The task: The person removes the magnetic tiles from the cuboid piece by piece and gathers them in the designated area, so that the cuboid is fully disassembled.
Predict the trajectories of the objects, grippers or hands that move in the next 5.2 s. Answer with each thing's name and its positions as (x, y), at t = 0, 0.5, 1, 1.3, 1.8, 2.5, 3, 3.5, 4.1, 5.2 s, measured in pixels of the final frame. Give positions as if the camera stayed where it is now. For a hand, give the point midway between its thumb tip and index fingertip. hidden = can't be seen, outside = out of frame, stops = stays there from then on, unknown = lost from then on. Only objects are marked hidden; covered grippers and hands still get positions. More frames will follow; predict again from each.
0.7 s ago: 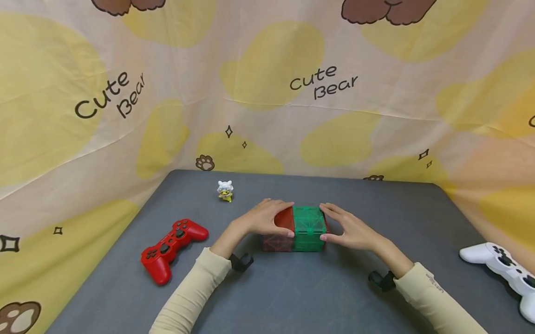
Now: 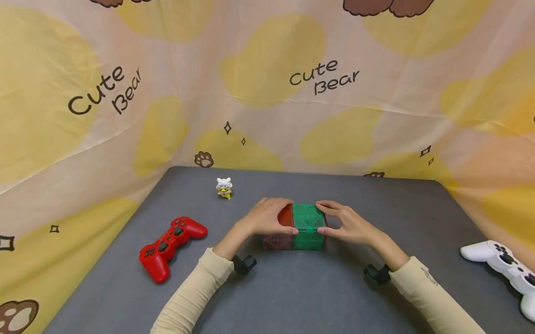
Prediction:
green square magnetic tile: (308, 216) (309, 216) (310, 199) (308, 193) (323, 171) (331, 182) stops
right hand: (314, 218) (315, 217) (321, 204) (317, 202) (332, 179) (340, 185) (336, 185) (339, 186) (330, 187) (317, 215)

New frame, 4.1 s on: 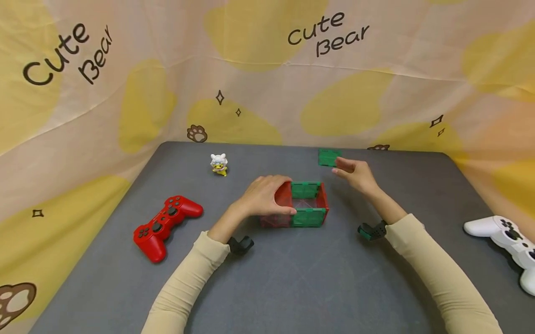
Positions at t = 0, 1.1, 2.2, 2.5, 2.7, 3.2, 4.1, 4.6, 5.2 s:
red square magnetic tile: (324, 201) (324, 201) (333, 205) (346, 187) (359, 167) (367, 159) stops
right hand: (332, 164) (318, 195) (341, 202) (357, 184) (371, 167) (377, 161) (375, 165) (381, 161) (343, 174)

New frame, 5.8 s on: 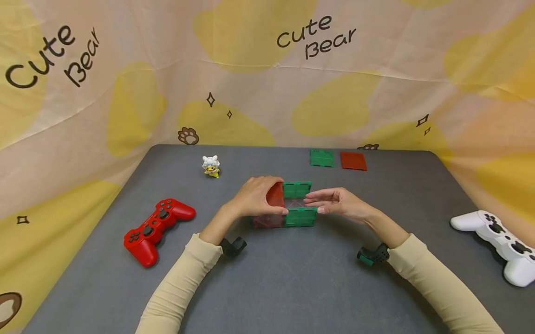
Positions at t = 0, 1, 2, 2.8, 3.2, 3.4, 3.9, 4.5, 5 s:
green square magnetic tile: (300, 217) (302, 215) (372, 145) (393, 160) (390, 161) stops
right hand: (310, 203) (314, 215) (382, 152) (404, 163) (401, 164) (401, 165) (382, 149) (313, 169) (301, 188)

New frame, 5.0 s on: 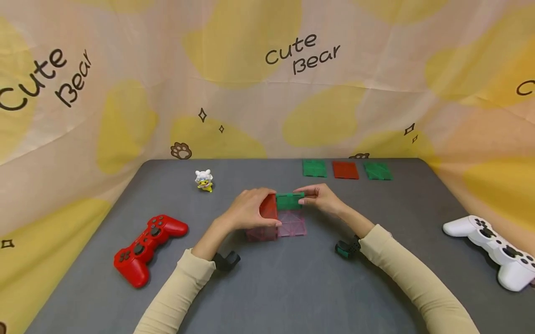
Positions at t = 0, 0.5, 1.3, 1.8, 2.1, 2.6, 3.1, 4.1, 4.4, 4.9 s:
green square magnetic tile: (290, 201) (289, 201) (291, 194) (304, 177) (314, 180) (318, 189) (316, 192) stops
right hand: (293, 199) (294, 206) (296, 203) (310, 184) (322, 186) (329, 192) (327, 197) (303, 194) (287, 208) (287, 219)

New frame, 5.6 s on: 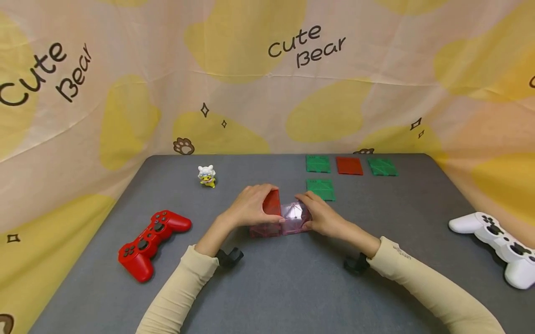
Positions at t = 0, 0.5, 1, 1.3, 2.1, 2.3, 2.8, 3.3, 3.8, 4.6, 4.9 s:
pink translucent square magnetic tile: (295, 216) (296, 223) (327, 181) (339, 175) (355, 187) stops
left hand: (278, 205) (277, 204) (277, 204) (278, 204) (278, 204) (278, 203) (278, 202) (266, 195) (252, 203) stops
right hand: (295, 213) (304, 220) (336, 183) (351, 179) (367, 191) (369, 192) (344, 185) (284, 198) (271, 204) stops

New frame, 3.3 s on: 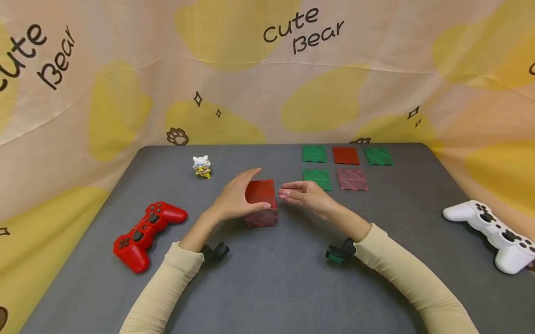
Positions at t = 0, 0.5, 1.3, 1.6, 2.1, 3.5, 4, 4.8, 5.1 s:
red square magnetic tile: (261, 193) (258, 194) (265, 186) (262, 189) (271, 180) (351, 161) (392, 163) (392, 178) (392, 179)
left hand: (262, 188) (248, 195) stops
right hand: (281, 190) (268, 196) (273, 192) (270, 194) (275, 190) (356, 168) (395, 168) (404, 182) (404, 183)

